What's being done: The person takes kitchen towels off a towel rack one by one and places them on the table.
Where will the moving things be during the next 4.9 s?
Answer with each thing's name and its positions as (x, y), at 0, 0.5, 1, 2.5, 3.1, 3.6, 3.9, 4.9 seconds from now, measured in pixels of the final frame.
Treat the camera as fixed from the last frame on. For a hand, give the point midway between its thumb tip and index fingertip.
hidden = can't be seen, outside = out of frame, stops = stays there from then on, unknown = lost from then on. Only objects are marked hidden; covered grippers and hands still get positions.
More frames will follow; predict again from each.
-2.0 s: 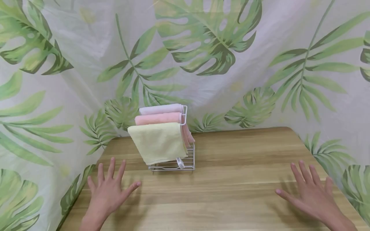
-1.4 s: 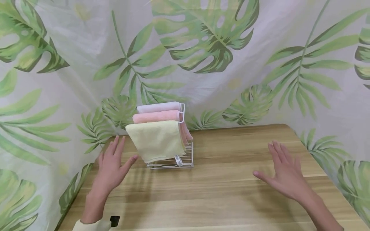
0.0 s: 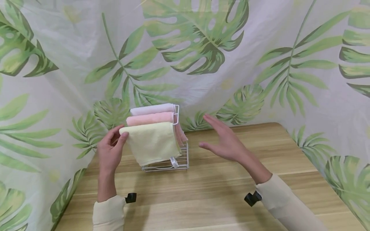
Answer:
yellow towel: (151, 143) (151, 143) (151, 143) (155, 143) (156, 142) (154, 138) (153, 136) (146, 118)
right hand: (194, 129) (171, 124) (152, 124) (146, 128) (145, 125) (144, 120) (144, 118) (140, 96)

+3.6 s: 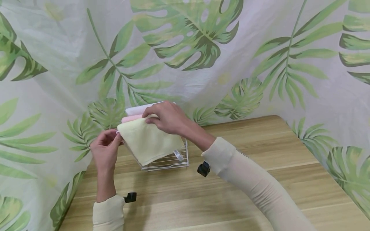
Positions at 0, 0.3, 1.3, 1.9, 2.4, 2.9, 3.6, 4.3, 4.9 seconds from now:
yellow towel: (150, 139) (148, 137) (140, 119) (149, 100) (174, 94) (196, 93) (209, 100) (208, 119) (203, 123)
right hand: (139, 120) (138, 118) (132, 96) (143, 74) (170, 69) (194, 68) (207, 77) (204, 102) (199, 108)

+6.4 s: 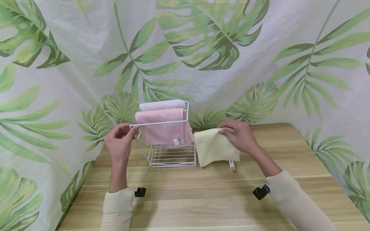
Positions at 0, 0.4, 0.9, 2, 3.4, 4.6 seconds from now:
yellow towel: (216, 147) (216, 157) (216, 166) (215, 160) stops
right hand: (212, 130) (211, 139) (210, 149) (209, 141) stops

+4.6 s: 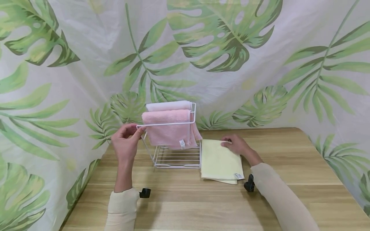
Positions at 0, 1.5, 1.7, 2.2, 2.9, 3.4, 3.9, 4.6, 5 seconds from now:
right hand: (213, 141) (198, 118) (196, 115) (187, 109) (171, 109) (162, 110) (158, 112) (161, 114) (163, 112)

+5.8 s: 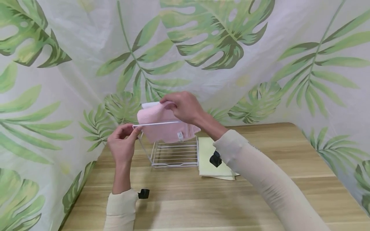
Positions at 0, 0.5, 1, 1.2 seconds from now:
pink towel: (166, 123) (163, 113) (162, 103) (164, 98)
right hand: (156, 105) (155, 92) (158, 81) (161, 76)

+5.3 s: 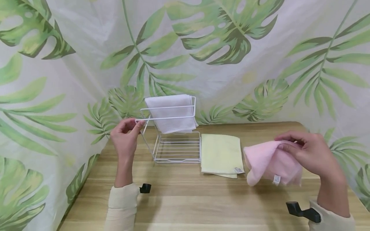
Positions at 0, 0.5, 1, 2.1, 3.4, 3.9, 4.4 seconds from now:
pink towel: (272, 163) (273, 167) (272, 170) (268, 166) (264, 158) (261, 155) (260, 156)
right hand: (269, 142) (267, 146) (265, 150) (262, 146) (256, 134) (249, 135) (248, 138)

